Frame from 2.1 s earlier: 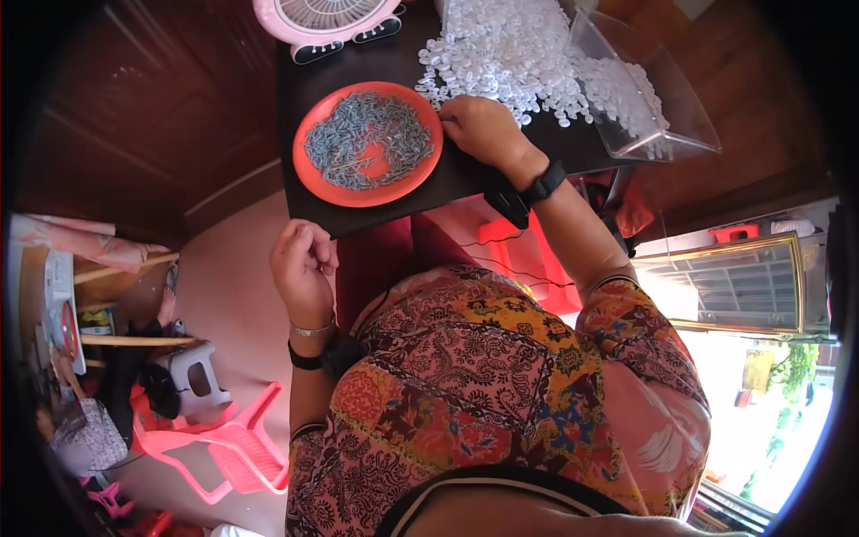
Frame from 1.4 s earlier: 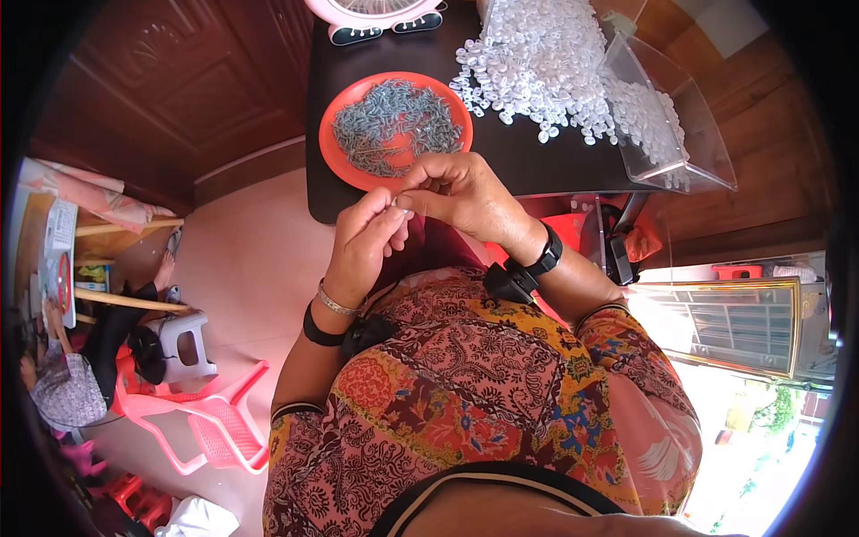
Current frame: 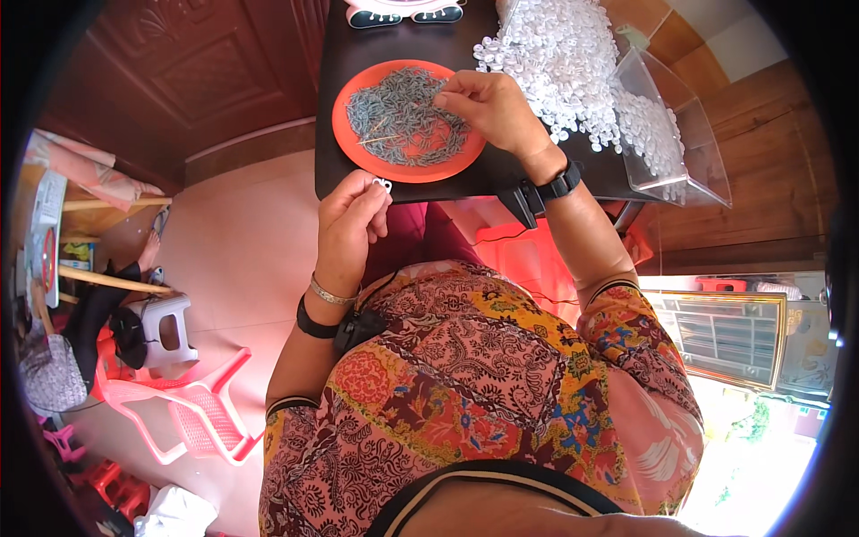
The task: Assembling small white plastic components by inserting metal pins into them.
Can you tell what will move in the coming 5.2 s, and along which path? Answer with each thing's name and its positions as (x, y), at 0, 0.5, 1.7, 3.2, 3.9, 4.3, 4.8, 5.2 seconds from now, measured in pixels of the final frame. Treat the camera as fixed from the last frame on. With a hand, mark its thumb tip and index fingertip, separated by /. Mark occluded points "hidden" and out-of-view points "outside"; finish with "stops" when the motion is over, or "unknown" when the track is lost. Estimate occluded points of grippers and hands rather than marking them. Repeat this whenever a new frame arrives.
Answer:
white plastic two-hole piece: (383, 184) (405, 170) (411, 181) (408, 190) (408, 177) (400, 178) (401, 186) (404, 189)
small metal pin: hidden (418, 157) (413, 177) (412, 182) (411, 166) (408, 171) (404, 177) (408, 180)
white plastic oval cap: hidden hidden hidden (510, 122) (469, 135) (405, 172) (414, 164) (416, 166)
left hand: (377, 185)/(387, 202) (403, 173)/(405, 189) (411, 185)/(411, 206) (404, 189)/(406, 207) (401, 175)/(409, 188) (394, 177)/(406, 192) (398, 184)/(402, 199) (401, 190)/(402, 204)
right hand: (441, 100)/(445, 104) (432, 141)/(426, 156) (423, 174)/(421, 184) (510, 124)/(515, 116) (484, 132)/(474, 132) (419, 168)/(411, 166) (429, 162)/(420, 158) (431, 169)/(423, 161)

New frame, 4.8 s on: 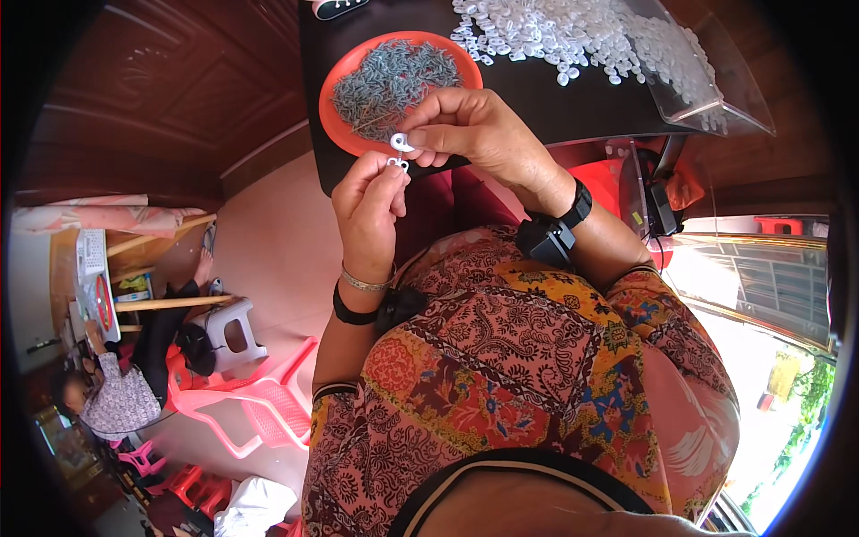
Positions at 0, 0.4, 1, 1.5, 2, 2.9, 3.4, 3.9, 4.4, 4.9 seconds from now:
white plastic two-hole piece: (397, 165) (402, 167) (407, 169) (408, 166) (410, 162) (417, 172) (419, 173) (452, 105) hidden hidden
white plastic oval cap: (401, 141) (403, 143) (409, 147) (403, 155) (408, 151) (416, 163) (419, 169) (452, 100) hidden hidden
left hand: (393, 165)/(402, 178) (398, 169)/(404, 183) (402, 171)/(408, 186) (400, 166)/(406, 180) (395, 161)/(410, 169) (391, 160)/(411, 174) (394, 162)/(416, 179) (385, 163)/(413, 176) (394, 168)/(417, 181) (398, 171)/(419, 184)
right hand: (416, 136)/(407, 133) (419, 142)/(410, 136) (424, 141)/(415, 140) (417, 158)/(410, 149) (419, 175)/(413, 154) (423, 183)/(413, 155) (421, 187)/(417, 167) (457, 117)/(456, 87) outside (487, 59)/(489, 56)

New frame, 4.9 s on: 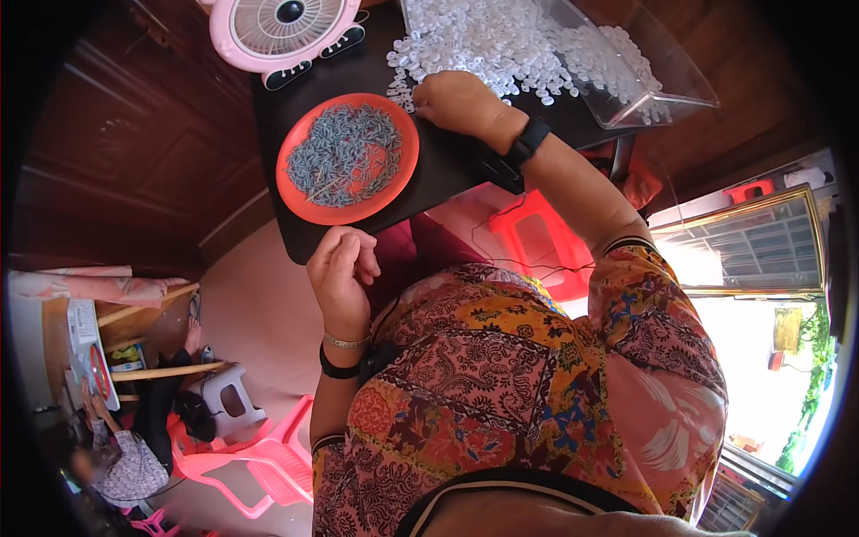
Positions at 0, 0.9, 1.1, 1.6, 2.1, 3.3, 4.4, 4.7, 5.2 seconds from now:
white plastic two-hole piece: hidden (377, 233) (372, 234) (354, 231) (341, 235) (351, 226) (323, 176) (323, 162) (335, 190)
left hand: (348, 235)/(369, 243) (360, 223)/(386, 234) (359, 225)/(379, 226) (346, 229)/(359, 238) (340, 240)/(349, 245) (347, 228)/(356, 235) (311, 179)/(325, 181) (325, 166)/(330, 170) (331, 191)/(341, 201)
right hand: (422, 109)/(425, 105) (388, 229)/(385, 222) (382, 228)/(380, 219) (377, 192)/(368, 185) (375, 172)/(369, 167) (355, 151)/(364, 155) (338, 163)/(346, 174) (350, 139)/(355, 148) (338, 174)/(343, 183)

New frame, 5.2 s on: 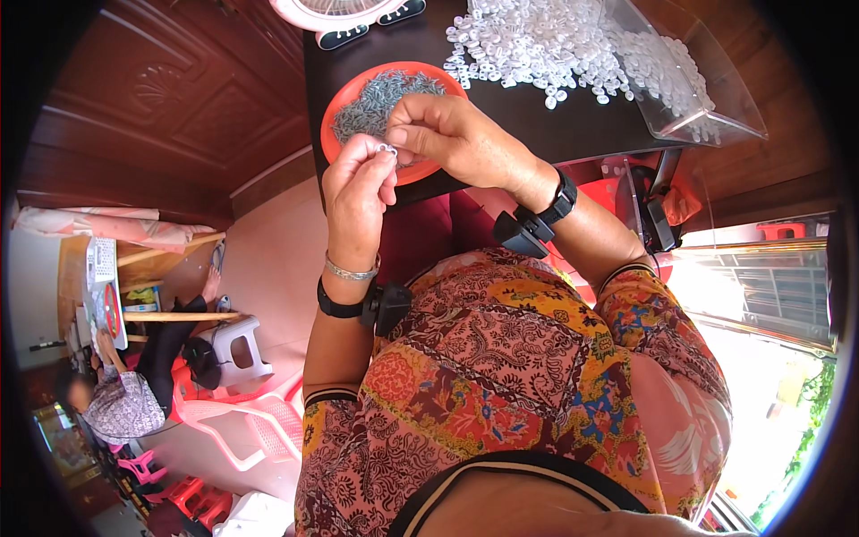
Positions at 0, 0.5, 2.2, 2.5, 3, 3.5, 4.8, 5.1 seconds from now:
white plastic two-hole piece: (388, 149) (391, 159) (391, 181) (392, 182) (405, 181) (409, 180) (411, 190) (415, 189)
small metal pin: (388, 142) (391, 152) (393, 173) (396, 173) (407, 172) (412, 171) hidden hidden
white plastic oval cap: hidden hidden hidden hidden (464, 124) (416, 158) (409, 181) (415, 181)
left hand: (385, 150)/(392, 161) (390, 161)/(395, 172) (386, 183)/(393, 190) (388, 182)/(398, 190) (400, 179)/(409, 190) (407, 179)/(411, 192) (398, 178)/(413, 185) (395, 178)/(414, 189)
right hand: (394, 134)/(397, 144) (394, 144)/(401, 151) (539, 107)/(546, 101) (539, 111)/(547, 103) (476, 117)/(465, 113) (430, 150)/(422, 148) (419, 202)/(411, 181) (412, 198)/(405, 170)

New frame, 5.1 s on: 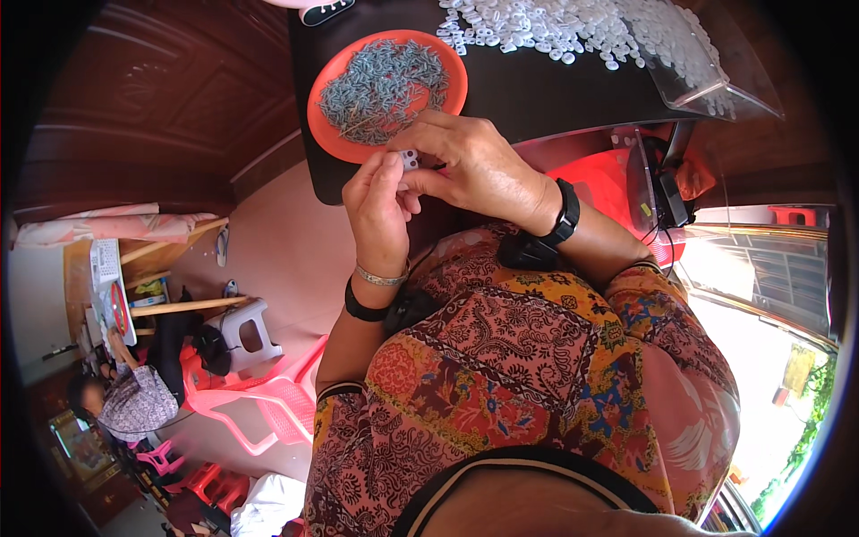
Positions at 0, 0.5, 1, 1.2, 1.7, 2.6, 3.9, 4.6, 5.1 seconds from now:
white plastic two-hole piece: hidden hidden hidden hidden hidden hidden (441, 65) (394, 166) (391, 188)
left hand: (388, 154)/(410, 166) (391, 159)/(409, 186) (392, 161)/(415, 185) (390, 161)/(414, 184) (311, 156)/(326, 151) (318, 128)/(329, 129) (304, 147)/(318, 141) (385, 166)/(396, 174) (394, 192)/(402, 201)
right hand: (407, 175)/(397, 146) (412, 185)/(406, 159) (414, 186)/(406, 160) (414, 186)/(407, 164) outside (443, 40)/(435, 30) (453, 65)/(435, 58) (411, 173)/(405, 162) (412, 192)/(403, 179)

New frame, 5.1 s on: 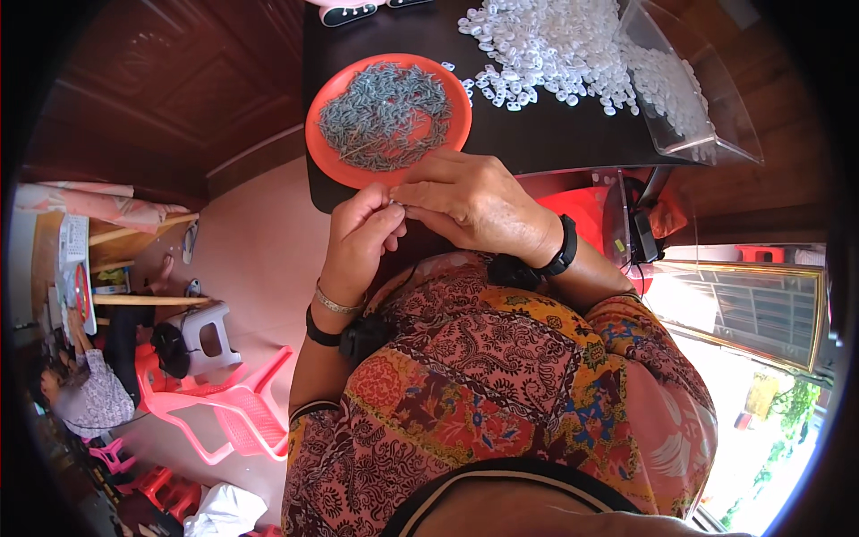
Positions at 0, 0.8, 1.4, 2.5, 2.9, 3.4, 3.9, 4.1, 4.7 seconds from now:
white plastic two-hole piece: (393, 203) (385, 204) (391, 202) (382, 181) (391, 190) (395, 190) stops
small metal pin: hidden hidden hidden (395, 166) (394, 181) (398, 183) stops
left hand: (394, 207)/(400, 217) (378, 206)/(387, 220) (385, 201)/(394, 217) (381, 185)/(386, 198) (389, 193)/(392, 208) (396, 194)/(392, 209) (397, 202)/(391, 221) stops
right hand: (416, 210)/(409, 195) (422, 122)/(421, 118) (418, 114)/(408, 101) (407, 148)/(399, 150) (400, 173)/(398, 183) (400, 174)/(405, 184) (402, 187)/(412, 189) (406, 179)/(399, 184) (413, 183)/(403, 184)

